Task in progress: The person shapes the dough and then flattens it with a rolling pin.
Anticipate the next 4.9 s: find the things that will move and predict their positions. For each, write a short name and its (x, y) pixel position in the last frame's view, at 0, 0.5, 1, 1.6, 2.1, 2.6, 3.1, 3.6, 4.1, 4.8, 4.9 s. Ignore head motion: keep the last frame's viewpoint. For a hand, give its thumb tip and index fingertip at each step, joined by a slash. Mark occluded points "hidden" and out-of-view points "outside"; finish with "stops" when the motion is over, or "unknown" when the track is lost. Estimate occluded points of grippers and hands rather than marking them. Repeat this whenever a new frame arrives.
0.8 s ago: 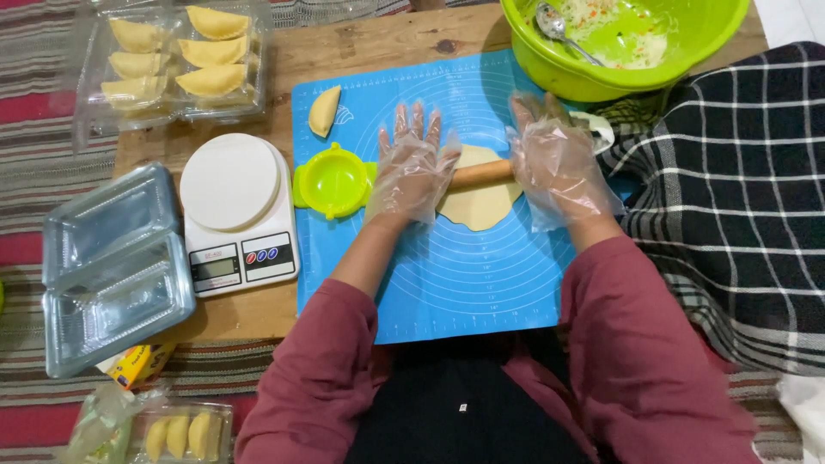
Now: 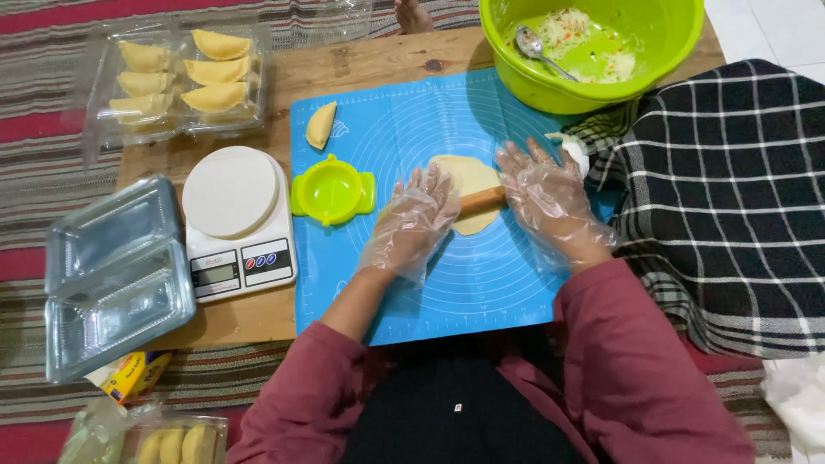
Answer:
wooden rolling pin: (487, 198) (484, 206) (489, 213) (496, 230) (485, 198) (469, 161) (463, 136) (461, 124) (478, 127) (485, 119) (487, 122)
flat sheet of pale dough: (465, 193) (459, 192) (460, 188) (461, 187) (463, 181) (461, 173) (459, 162) (460, 168) (465, 188) stops
left hand: (465, 208)/(449, 177) (459, 222)/(451, 194) (460, 239)/(459, 205) (468, 275)/(465, 235) (458, 204)/(446, 169) (438, 119)/(419, 85) (434, 94)/(416, 58) (435, 75)/(418, 35) (426, 111)/(428, 66) (435, 157)/(431, 148) (430, 153)/(429, 145)
right hand: (505, 186)/(500, 159) (504, 197)/(494, 175) (561, 172)/(527, 156) (526, 245)/(511, 214) (502, 194)/(498, 164) (493, 130)/(490, 102) (485, 111)/(478, 79) (538, 81)/(503, 65) (482, 105)/(480, 70) (483, 157)/(491, 147) (476, 153)/(483, 145)

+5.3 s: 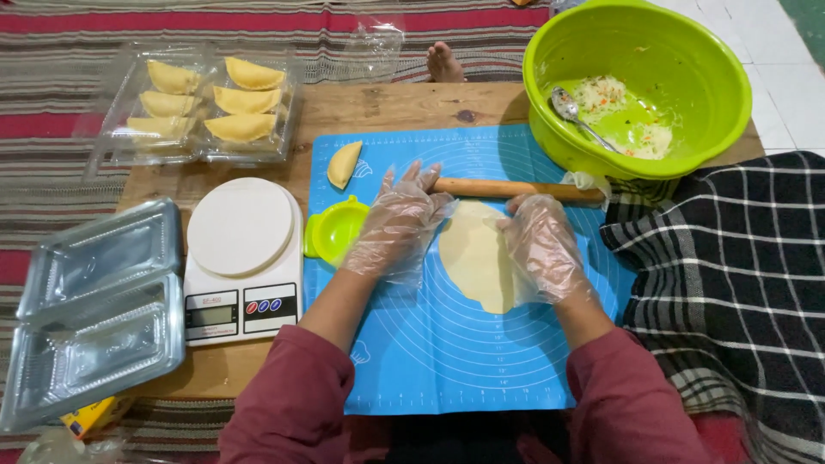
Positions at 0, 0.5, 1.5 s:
left hand: (449, 216)/(450, 196) (452, 211)/(457, 196) (466, 248)/(486, 206)
right hand: (498, 215)/(509, 212) (506, 221)/(511, 219) (474, 240)/(473, 238)

